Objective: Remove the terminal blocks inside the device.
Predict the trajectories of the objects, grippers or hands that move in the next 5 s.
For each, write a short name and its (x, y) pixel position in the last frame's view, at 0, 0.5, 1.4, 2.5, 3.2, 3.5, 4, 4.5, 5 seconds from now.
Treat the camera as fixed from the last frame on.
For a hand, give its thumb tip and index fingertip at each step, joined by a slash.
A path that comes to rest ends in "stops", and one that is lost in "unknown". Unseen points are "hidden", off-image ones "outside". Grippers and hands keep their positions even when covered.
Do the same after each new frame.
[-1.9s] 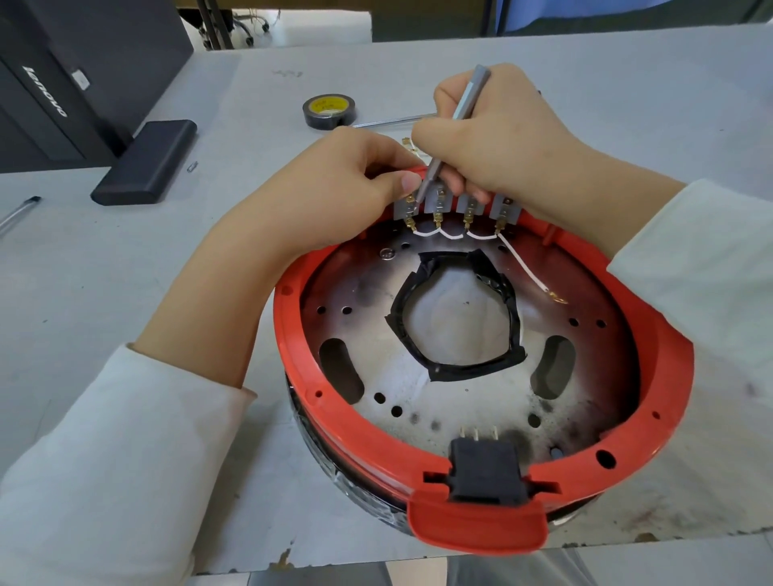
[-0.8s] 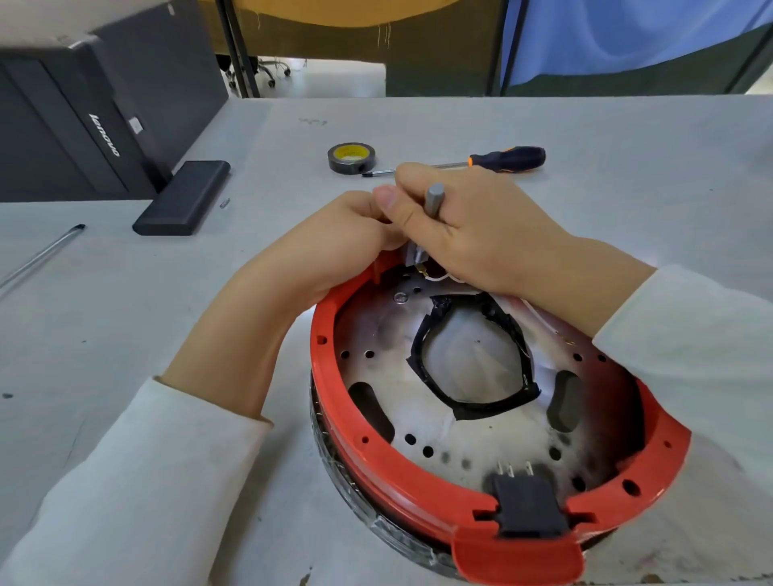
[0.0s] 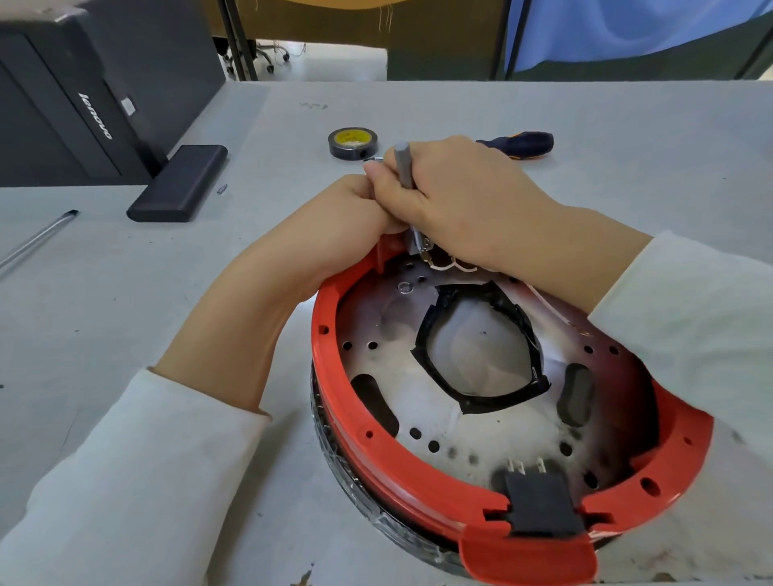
gray metal tweezers: (409, 196) (408, 190) (487, 180) (488, 196) (474, 221) (502, 191) (462, 211) (438, 216) (446, 211)
white wire with brass terminals: (471, 268) (471, 268) (471, 268) (471, 268) (492, 275) (496, 273) (490, 274) (470, 276) (469, 274)
left hand: (398, 227)/(428, 229) (403, 227)/(431, 229) (415, 212)/(453, 206) (443, 284)/(439, 213) (426, 255)/(435, 212) (438, 260)/(464, 207) (439, 262)/(457, 223) (433, 261)/(441, 243) (434, 261)/(443, 240)
right hand: (362, 163)/(399, 190) (367, 154)/(402, 194) (445, 151)/(476, 189) (448, 159)/(477, 210) (428, 191)/(465, 235) (462, 144)/(495, 201) (411, 178)/(453, 208) (386, 189)/(437, 211) (398, 178)/(436, 213)

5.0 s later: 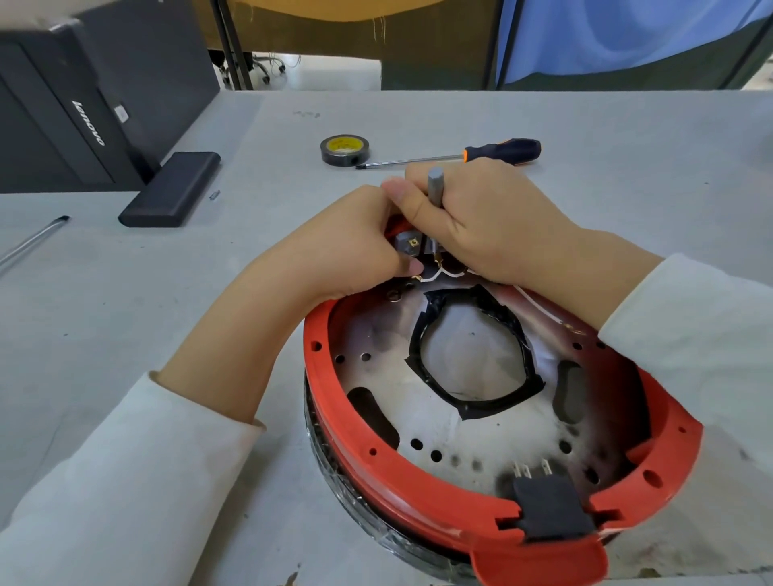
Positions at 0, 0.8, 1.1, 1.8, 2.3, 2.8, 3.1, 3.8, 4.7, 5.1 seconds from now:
gray metal tweezers: (432, 213) (429, 199) (427, 195) (437, 186) (491, 192) (486, 197) (484, 205) (475, 194) (473, 189) (468, 191)
white wire with brass terminals: (457, 274) (477, 273) stops
left hand: (423, 262)/(431, 241) (425, 264)/(438, 230) (424, 266)/(436, 231) (419, 267)/(447, 228) (423, 267)/(454, 209) stops
right hand: (385, 180)/(423, 214) (373, 174)/(428, 206) (376, 162)/(427, 205) (401, 133)/(431, 200) (456, 172)/(491, 200) (445, 184)/(489, 203) (446, 190)/(492, 210) (448, 174)/(488, 192) (453, 189)/(480, 199) (451, 186)/(474, 198)

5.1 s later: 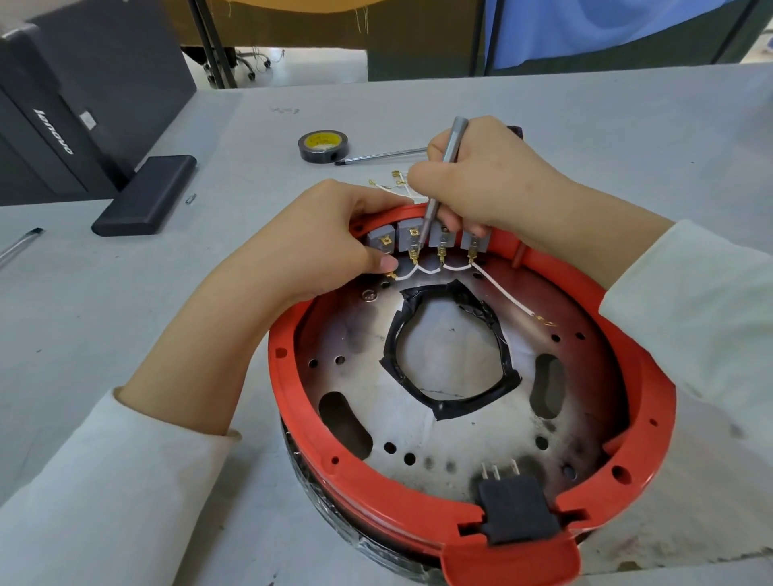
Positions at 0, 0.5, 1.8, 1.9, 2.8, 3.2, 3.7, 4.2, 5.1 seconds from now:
gray metal tweezers: (440, 184) (451, 190) (472, 186) (469, 186) (464, 193) (455, 187) (452, 186) (460, 192) (457, 193)
left hand: (395, 262)/(429, 203) (398, 261)/(427, 204) (396, 261)/(423, 200) (397, 261)/(422, 200) (395, 261)/(429, 201) (394, 262)/(428, 204) (393, 260)/(432, 202) (397, 261)/(426, 200) (409, 251)/(437, 208)
right hand: (423, 180)/(445, 191) (419, 176)/(453, 195) (443, 163)/(474, 191) (436, 155)/(475, 188) (436, 184)/(470, 194) (439, 186)/(461, 191) (435, 177)/(461, 187) (433, 167)/(464, 189) (431, 170)/(466, 189)

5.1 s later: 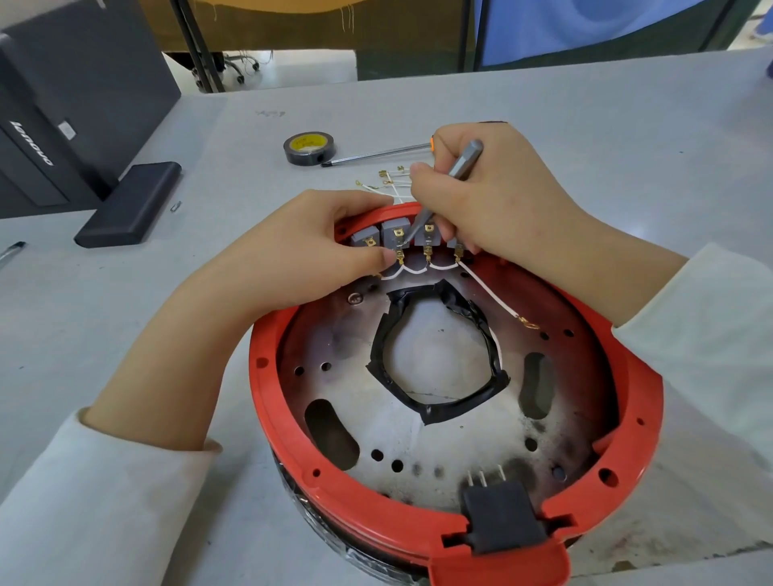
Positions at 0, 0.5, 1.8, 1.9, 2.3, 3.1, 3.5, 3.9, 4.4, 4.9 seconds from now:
gray metal tweezers: (440, 192) (439, 192) (434, 184) (434, 187) (433, 187) (425, 189) (467, 177) (469, 170) (430, 167) (426, 194)
round red-rimmed cooker base: (454, 390) (449, 389) (450, 390) (452, 390) (452, 389) (451, 389) (452, 387) (449, 387) (429, 395) (428, 398)
white wire with brass terminals: (443, 267) (444, 267) (443, 266) (444, 267) (444, 268) (443, 266) (444, 266) (442, 266) (410, 274) (413, 274)
left hand: (394, 253)/(421, 208) (389, 253)/(415, 208) (387, 248)/(418, 204) (387, 248)/(420, 206) (387, 249)/(413, 202) (388, 252)/(425, 207) (387, 247)/(418, 201) (415, 250)/(399, 209) (382, 268)/(358, 219) (406, 264)/(389, 222)
right hand: (413, 170)/(448, 188) (420, 176)/(449, 187) (416, 169)/(443, 175) (413, 167)/(443, 176) (413, 174)/(442, 183) (408, 174)/(432, 187) (438, 161)/(470, 176) (440, 153)/(472, 170) (401, 152)/(434, 168) (391, 134)/(425, 185)

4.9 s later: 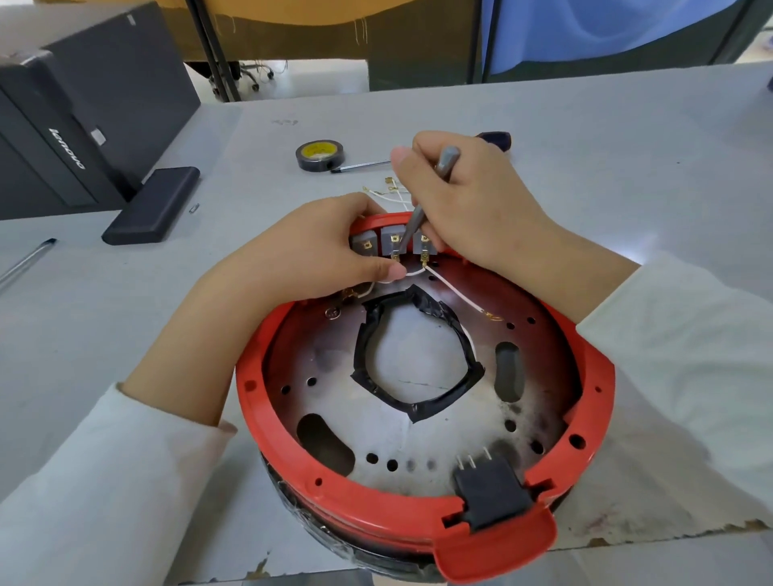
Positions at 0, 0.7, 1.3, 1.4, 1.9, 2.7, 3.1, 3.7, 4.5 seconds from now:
left hand: (406, 264)/(392, 225) (404, 269)/(390, 226) (404, 270)/(391, 229) (405, 270)/(391, 229) (400, 267)/(391, 231) (391, 263)/(396, 220) (385, 245)/(405, 228) (385, 251)/(411, 227) (386, 247)/(409, 221)
right hand: (395, 144)/(425, 191) (401, 149)/(422, 204) (401, 157)/(421, 208) (401, 157)/(420, 207) (411, 145)/(431, 198) (406, 167)/(422, 208) (403, 159)/(422, 210) stops

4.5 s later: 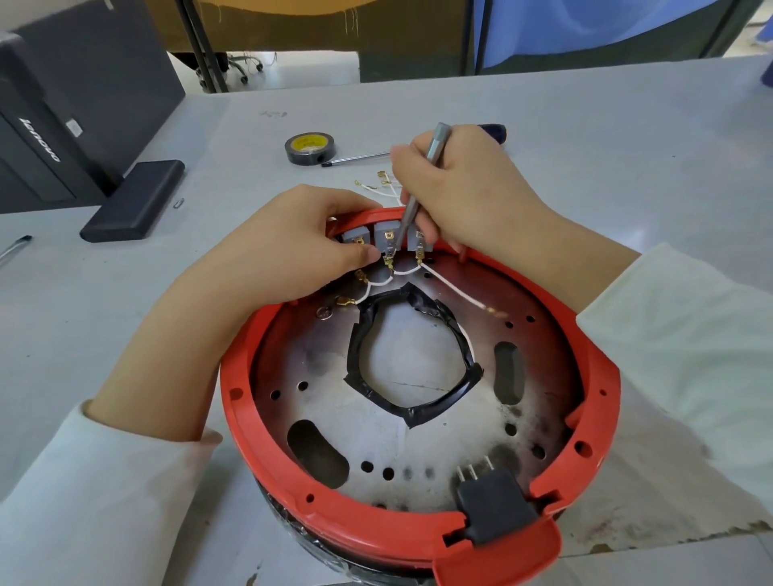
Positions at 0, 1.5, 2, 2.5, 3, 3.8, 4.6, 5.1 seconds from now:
gray metal tweezers: (418, 188) (439, 168) (437, 191) (439, 198) (436, 194) (431, 199) (432, 191) (435, 194)
round red-rimmed cooker base: (422, 391) (437, 381) (442, 388) (441, 388) (434, 385) stops
left hand: (378, 245)/(403, 218) (404, 276)/(411, 211) (408, 272)/(415, 207) (407, 273)/(414, 203) (407, 271)/(411, 213) (407, 283)/(413, 215) (403, 284)/(409, 217) (405, 285)/(406, 217)
right hand: (397, 149)/(415, 203) (397, 138)/(427, 180) (393, 166)/(437, 193) (398, 196)/(430, 206) (407, 154)/(436, 196) (407, 158)/(439, 197) (408, 173)/(440, 195) (406, 165)/(441, 197)

